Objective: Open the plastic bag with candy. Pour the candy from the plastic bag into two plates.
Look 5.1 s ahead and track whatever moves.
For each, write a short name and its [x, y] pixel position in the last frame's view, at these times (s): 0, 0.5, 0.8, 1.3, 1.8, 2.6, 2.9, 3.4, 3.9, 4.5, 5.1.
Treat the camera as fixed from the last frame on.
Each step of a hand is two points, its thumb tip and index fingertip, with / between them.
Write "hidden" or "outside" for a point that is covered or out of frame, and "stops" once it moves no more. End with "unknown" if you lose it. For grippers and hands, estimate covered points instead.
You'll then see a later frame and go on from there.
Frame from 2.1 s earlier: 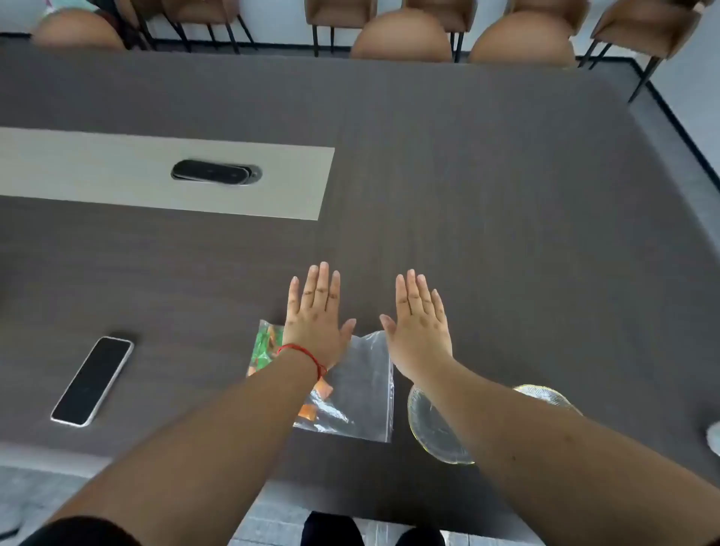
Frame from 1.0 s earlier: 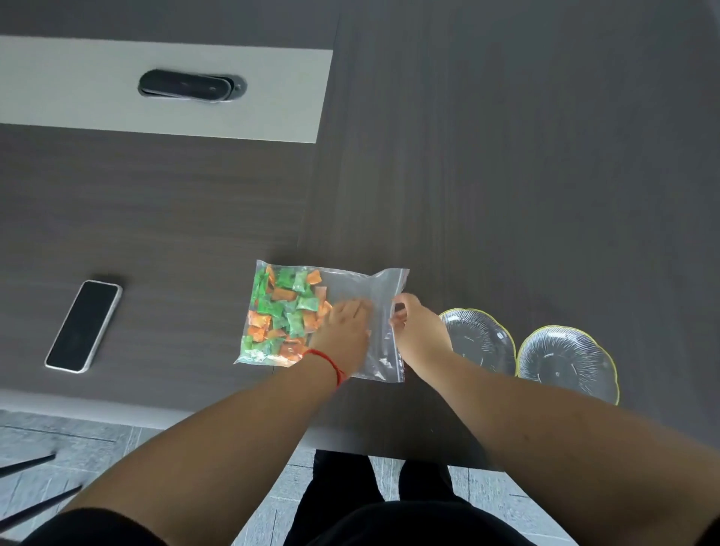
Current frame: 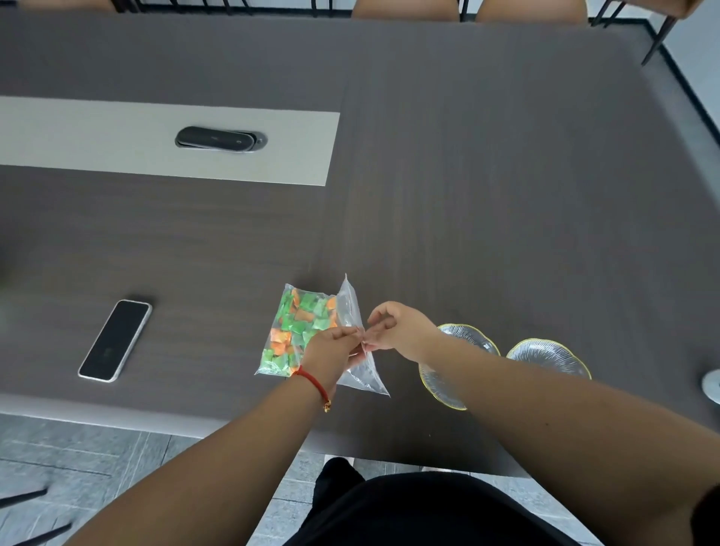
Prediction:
clear zip bag of candy: [318, 335] [314, 335] [316, 335] [317, 338] [334, 337] [332, 304] [375, 282] [427, 296] [432, 320] [450, 323] [460, 330]
left hand: [362, 334]/[366, 333] [358, 340]/[355, 326] [353, 332]/[359, 327] [354, 330]/[362, 340] [293, 312]/[300, 318] [337, 373]/[312, 327] [342, 370]/[337, 363] [311, 313]/[313, 316] [338, 273]/[348, 274] [359, 260]/[367, 259] [384, 263]/[396, 263]
right hand: [366, 338]/[371, 325] [356, 332]/[362, 315] [357, 329]/[360, 316] [356, 322]/[364, 335] [420, 313]/[425, 320] [336, 263]/[345, 280] [370, 228]/[375, 255] [482, 241]/[473, 265] [507, 334]/[501, 340] [515, 343]/[507, 350] [512, 353]/[505, 361]

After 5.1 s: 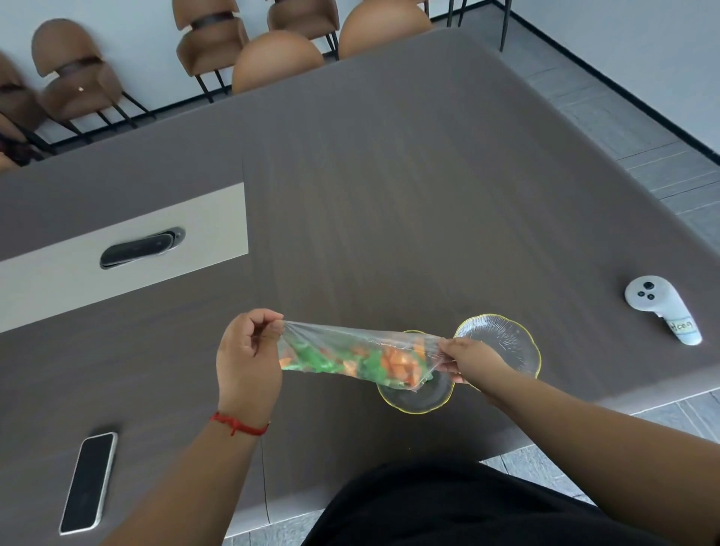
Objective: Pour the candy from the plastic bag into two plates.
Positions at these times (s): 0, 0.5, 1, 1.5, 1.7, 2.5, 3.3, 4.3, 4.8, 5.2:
clear zip bag of candy: [358, 353] [342, 358] [314, 363] [312, 359] [335, 346] [445, 317] [451, 311] [487, 297] [469, 295] [420, 247]
left hand: [272, 322]/[280, 319] [243, 331]/[250, 328] [202, 347]/[206, 341] [198, 348]/[202, 340] [223, 328]/[228, 323] [392, 256]/[405, 255] [442, 234]/[462, 234] [594, 195]/[597, 206] [540, 187]/[544, 195] [379, 166]/[388, 171]
right hand: [441, 345]/[436, 354] [425, 335]/[426, 349] [394, 328]/[397, 343] [397, 319]/[402, 339] [424, 306]/[426, 326] [556, 329]/[548, 342] [557, 337]/[547, 346] [571, 343]/[558, 357] [579, 332]/[566, 346] [550, 238]/[549, 253]

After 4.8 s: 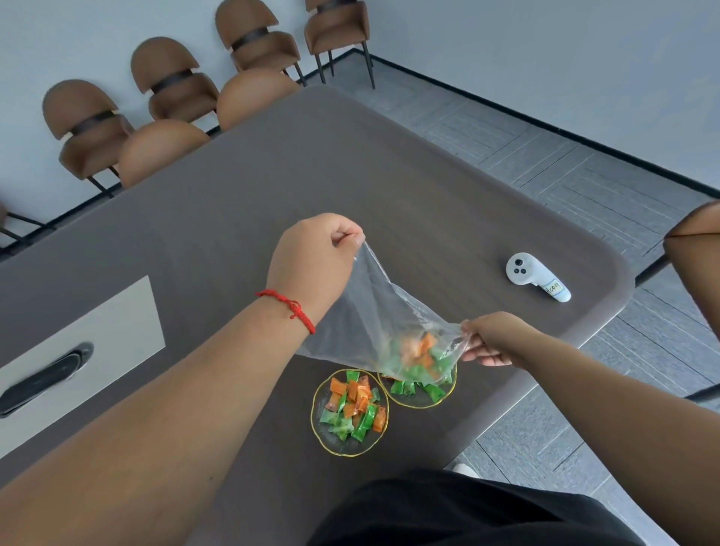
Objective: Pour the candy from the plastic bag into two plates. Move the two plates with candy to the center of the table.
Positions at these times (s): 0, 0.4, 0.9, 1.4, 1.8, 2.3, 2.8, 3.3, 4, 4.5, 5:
clear zip bag of candy: [377, 321] [321, 291] [315, 280] [341, 328] [344, 324] [344, 324] [344, 324] [344, 324] [344, 324] hidden hidden
gold-rimmed glass plate: [350, 412] [350, 412] [350, 412] [350, 412] [350, 411] [332, 418] [220, 414] [93, 365] [96, 326] [108, 328] [110, 327]
gold-rimmed glass plate: [416, 368] [416, 368] [416, 368] [416, 368] [418, 367] [400, 371] [289, 346] [168, 299] [158, 283] [161, 291] [162, 295]
left hand: [352, 231]/[360, 235] [228, 244]/[234, 248] [256, 334]/[255, 331] [298, 389]/[302, 386] [316, 412]/[317, 428] [302, 442]/[310, 447] [189, 451]/[196, 449] [64, 405]/[78, 403] [82, 352]/[83, 351] [97, 353]/[100, 348] [92, 349]/[96, 351]
right hand: [465, 327]/[461, 341] [411, 255]/[413, 268] [389, 271]/[387, 270] [406, 319]/[407, 314] [409, 328]/[419, 330] [406, 337]/[414, 342] [310, 312]/[321, 323] [204, 265]/[214, 278] [187, 266]/[192, 272] [188, 275]/[192, 284] [187, 279]/[193, 285]

